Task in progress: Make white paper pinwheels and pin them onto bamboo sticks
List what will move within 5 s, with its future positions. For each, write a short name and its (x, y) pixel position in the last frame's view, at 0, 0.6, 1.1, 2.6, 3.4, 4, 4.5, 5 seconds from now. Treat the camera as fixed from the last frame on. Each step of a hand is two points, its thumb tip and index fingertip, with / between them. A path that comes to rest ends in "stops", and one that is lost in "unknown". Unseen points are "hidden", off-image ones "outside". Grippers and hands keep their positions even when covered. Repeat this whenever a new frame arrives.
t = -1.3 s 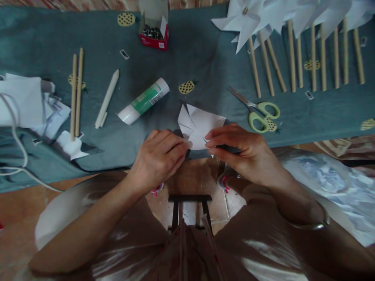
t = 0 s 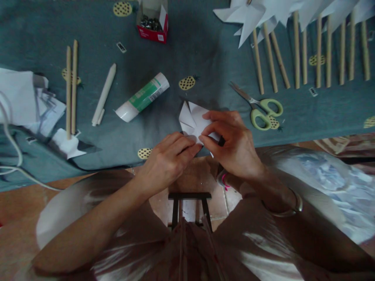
white folded paper pinwheel: (197, 128) (196, 128) (196, 128) (198, 128) (199, 126) (201, 126) (202, 133) (204, 131)
left hand: (195, 154)/(202, 149) (194, 153)/(201, 148) (195, 153)/(201, 147) (194, 151)/(198, 145) (203, 154)/(205, 146) (191, 148)/(196, 145) (197, 156)/(204, 148) (199, 157)/(208, 150)
right hand: (204, 135)/(204, 140) (205, 135)/(204, 140) (204, 135)/(203, 141) (214, 142)/(198, 129) (222, 138)/(209, 127) (220, 146)/(210, 137) (211, 151)/(208, 153) (211, 145)/(209, 149)

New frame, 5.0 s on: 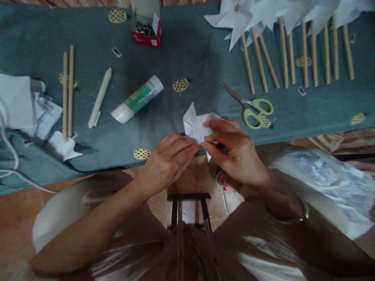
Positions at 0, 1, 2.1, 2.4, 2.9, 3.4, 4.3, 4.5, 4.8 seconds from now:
white folded paper pinwheel: (198, 131) (198, 130) (197, 129) (198, 129) (198, 129) (200, 129) (200, 124) stops
left hand: (193, 156)/(202, 149) (195, 147)/(202, 145) (195, 147)/(201, 144) (195, 148)/(201, 144) (194, 148)/(199, 143) (192, 144)/(197, 140) (202, 148)/(206, 143) (200, 146)/(204, 142) (196, 145)/(201, 142)
right hand: (205, 144)/(203, 148) (207, 142)/(204, 146) (207, 144)/(196, 139) (209, 143)/(197, 138) (208, 142)/(197, 140) (221, 135)/(208, 124) (226, 133)/(214, 127) (230, 136)/(215, 129) (228, 141)/(217, 127)

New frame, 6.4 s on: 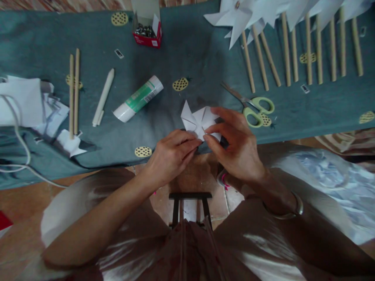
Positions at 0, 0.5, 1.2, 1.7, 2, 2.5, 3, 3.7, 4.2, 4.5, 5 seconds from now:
right hand: (207, 135)/(202, 136) (207, 135)/(196, 131) (207, 137)/(194, 130) (205, 140)/(192, 129) (206, 140)/(190, 129) (205, 138)/(192, 133) (206, 137)/(194, 133) (213, 136)/(197, 130) (207, 138)/(196, 131) (212, 136)/(198, 131) (214, 130)/(213, 109)

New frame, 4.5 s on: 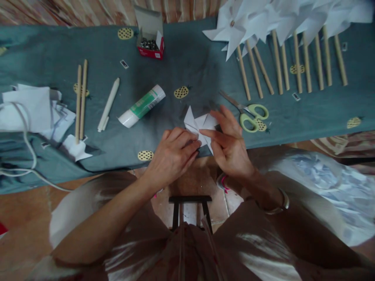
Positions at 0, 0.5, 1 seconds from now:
right hand: (212, 140)/(199, 136) (214, 134)/(212, 115) (210, 137)/(212, 117)

